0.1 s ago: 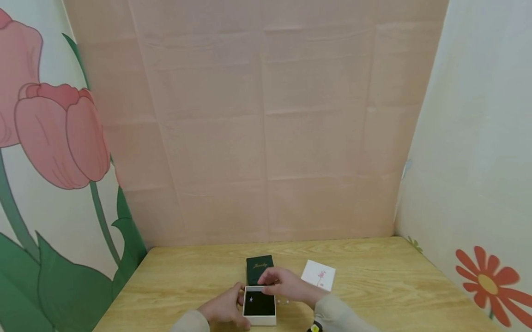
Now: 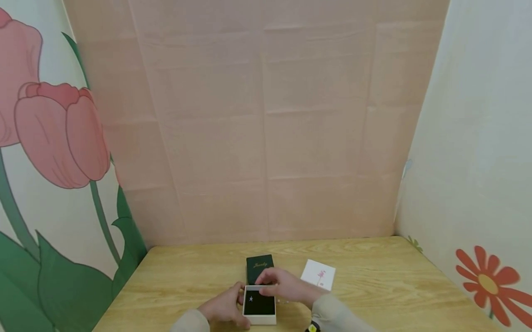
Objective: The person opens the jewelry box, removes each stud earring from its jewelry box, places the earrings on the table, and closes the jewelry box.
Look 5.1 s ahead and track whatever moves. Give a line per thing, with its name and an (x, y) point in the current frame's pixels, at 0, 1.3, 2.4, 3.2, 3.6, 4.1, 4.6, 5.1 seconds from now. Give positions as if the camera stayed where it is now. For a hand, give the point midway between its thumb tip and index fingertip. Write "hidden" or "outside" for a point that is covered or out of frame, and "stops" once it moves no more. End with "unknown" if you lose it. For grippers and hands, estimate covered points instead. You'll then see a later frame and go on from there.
small stud earring: (251, 298) (251, 298) (251, 299) (252, 299) (253, 298) (259, 292) (277, 287) (289, 291)
right hand: (267, 288) (262, 301) (262, 301) (263, 301) (264, 300) (269, 293) (287, 287) (301, 291)

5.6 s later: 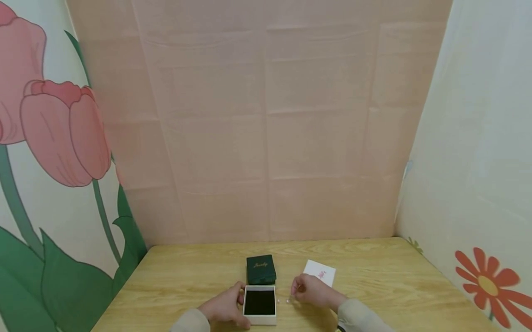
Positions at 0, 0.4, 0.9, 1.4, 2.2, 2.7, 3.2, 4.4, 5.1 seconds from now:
white jewelry box base with black insert: (259, 304) (259, 304) (259, 304) (259, 304) (259, 304) (259, 304) (258, 305) (271, 265) (275, 268)
left hand: (259, 309) (259, 309) (259, 309) (259, 309) (259, 309) (259, 309) (257, 308) (269, 267) (273, 270)
right hand: (306, 298) (305, 300) (304, 303) (305, 304) (302, 288) (299, 286) (302, 289) stops

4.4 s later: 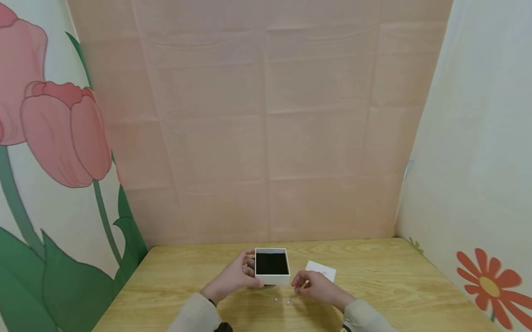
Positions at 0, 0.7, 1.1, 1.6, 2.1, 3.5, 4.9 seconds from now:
white jewelry box base with black insert: (272, 266) (276, 269) (275, 269) (275, 269) (275, 269) (277, 271) (279, 281)
white box lid with pink print: (321, 273) (321, 273) (321, 273) (321, 273) (317, 278) (311, 252) (278, 266)
left hand: (269, 268) (273, 271) (273, 272) (274, 271) (274, 271) (275, 274) (279, 273)
right hand: (304, 290) (306, 290) (308, 274) (320, 267) (323, 278) (315, 250) (280, 267)

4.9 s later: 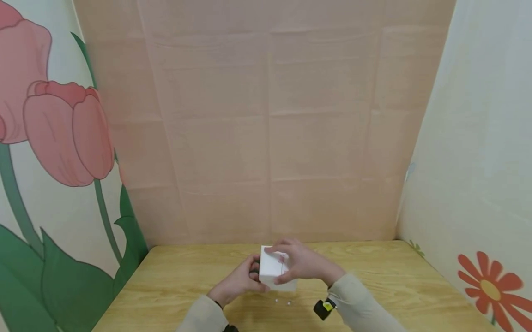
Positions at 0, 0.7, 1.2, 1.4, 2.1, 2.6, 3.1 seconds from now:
white jewelry box base with black insert: (278, 281) (279, 283) (280, 285) (280, 285) (282, 284) (285, 281) (293, 270)
white box lid with pink print: (276, 265) (277, 267) (278, 268) (278, 268) (281, 269) (283, 266) (293, 255)
left hand: (278, 273) (277, 273) (278, 274) (278, 275) (279, 270) (281, 267) (291, 258)
right hand: (279, 267) (280, 270) (281, 272) (281, 273) (287, 274) (293, 269) (302, 259)

